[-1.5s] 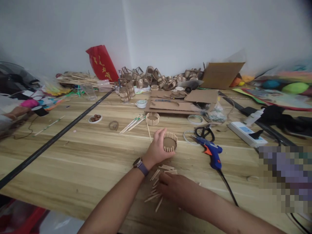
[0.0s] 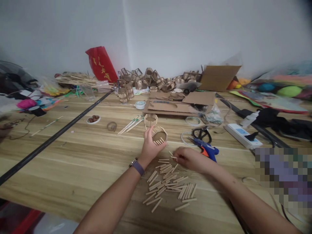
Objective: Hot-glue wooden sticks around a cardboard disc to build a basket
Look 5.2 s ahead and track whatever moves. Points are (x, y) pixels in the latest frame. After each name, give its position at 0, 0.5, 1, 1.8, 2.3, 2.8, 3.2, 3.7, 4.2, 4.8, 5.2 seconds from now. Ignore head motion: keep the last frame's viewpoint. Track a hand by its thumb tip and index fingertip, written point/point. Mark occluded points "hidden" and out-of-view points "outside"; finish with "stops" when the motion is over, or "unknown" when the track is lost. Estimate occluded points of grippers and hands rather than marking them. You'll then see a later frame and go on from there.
cardboard disc basket with stick wall: (159, 136) (160, 137) (166, 142) stops
short wooden stick: (174, 157) (174, 152) (176, 144) (175, 152) (174, 150) (174, 148) (173, 148) (174, 148) hidden hidden hidden
left hand: (165, 143)/(154, 126) (166, 144)/(155, 126) (171, 152)/(165, 129) (171, 154)/(166, 131) (171, 155)/(166, 131) (171, 156)/(167, 131) (171, 155)/(166, 130) (171, 155)/(167, 131) (173, 157)/(166, 129) (170, 152)/(166, 129) (169, 152)/(165, 129)
right hand: (177, 159)/(177, 165) (176, 154)/(173, 158) (180, 145)/(175, 146) (180, 152)/(173, 154) (177, 151)/(173, 154) (177, 153)/(171, 153) (176, 152)/(171, 153) (176, 151)/(171, 153) (197, 145)/(204, 153) (209, 154)/(213, 154) (200, 155)/(200, 157)

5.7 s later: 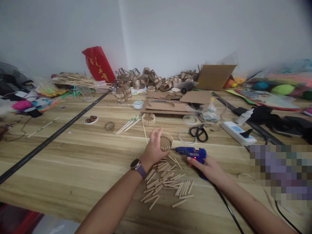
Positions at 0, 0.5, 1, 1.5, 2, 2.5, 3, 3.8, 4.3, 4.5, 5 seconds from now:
blue hot glue gun: (195, 155) (193, 155) (192, 155) (192, 155) (192, 155) (201, 150) (204, 149) (209, 149) stops
short wooden stick: (178, 164) (178, 164) (178, 164) (178, 164) (178, 164) (178, 164) (178, 164) (179, 157) (172, 148) stops
right hand: (187, 158)/(189, 163) (185, 158)/(186, 163) (185, 158)/(184, 162) (185, 158)/(182, 157) (185, 158)/(182, 157) (192, 150)/(193, 155) unknown

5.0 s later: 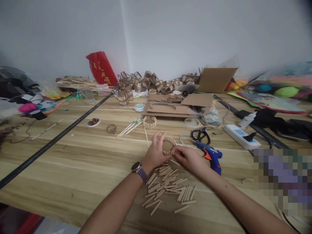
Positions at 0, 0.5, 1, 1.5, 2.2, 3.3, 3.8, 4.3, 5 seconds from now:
blue hot glue gun: (211, 153) (211, 153) (211, 153) (210, 154) (210, 151) (198, 158) (194, 158) (192, 158) (192, 158)
right hand: (174, 153)/(173, 158) (174, 153)/(172, 156) (184, 149)/(181, 147) (205, 158)/(220, 166) (201, 154)/(201, 155) (188, 162)/(189, 164) (185, 161)/(182, 158) stops

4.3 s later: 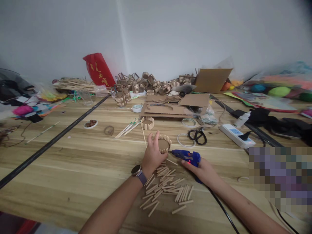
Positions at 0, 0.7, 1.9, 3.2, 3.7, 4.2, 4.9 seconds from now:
blue hot glue gun: (189, 158) (189, 157) (189, 157) (205, 152) stops
short wooden stick: (172, 162) (172, 162) (172, 162) (172, 162) (171, 162) (175, 154) (172, 152)
right hand: (181, 160)/(178, 158) (181, 160)/(178, 157) (181, 159)/(178, 157) (202, 150)/(203, 150) (180, 162)/(178, 165) (184, 159)/(177, 157) (175, 150)/(174, 153)

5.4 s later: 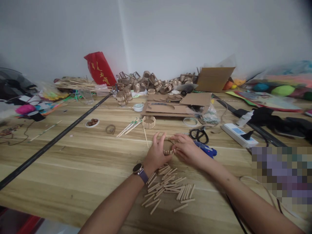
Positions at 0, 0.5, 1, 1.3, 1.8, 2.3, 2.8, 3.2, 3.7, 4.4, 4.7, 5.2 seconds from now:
blue hot glue gun: (207, 150) (207, 150) (207, 150) (207, 150) (207, 150) (206, 152) (207, 153) (209, 145) (199, 156) (195, 157) stops
right hand: (175, 150)/(172, 152) (175, 150)/(173, 153) (175, 150)/(174, 153) (175, 150)/(174, 152) (174, 151)/(170, 150) (199, 143)/(201, 148) (202, 156)/(212, 164) (202, 152)/(202, 149) (189, 160)/(191, 163) (187, 160)/(187, 163) (187, 160)/(185, 160) (186, 159)/(185, 160)

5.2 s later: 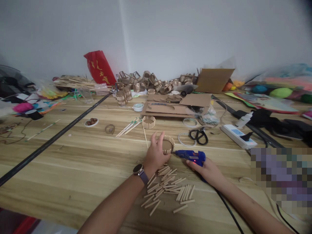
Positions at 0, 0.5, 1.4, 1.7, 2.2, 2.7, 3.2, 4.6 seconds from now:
blue hot glue gun: (195, 158) (195, 158) (205, 151) stops
short wooden stick: hidden hidden hidden hidden hidden (167, 164) (178, 157) (171, 150)

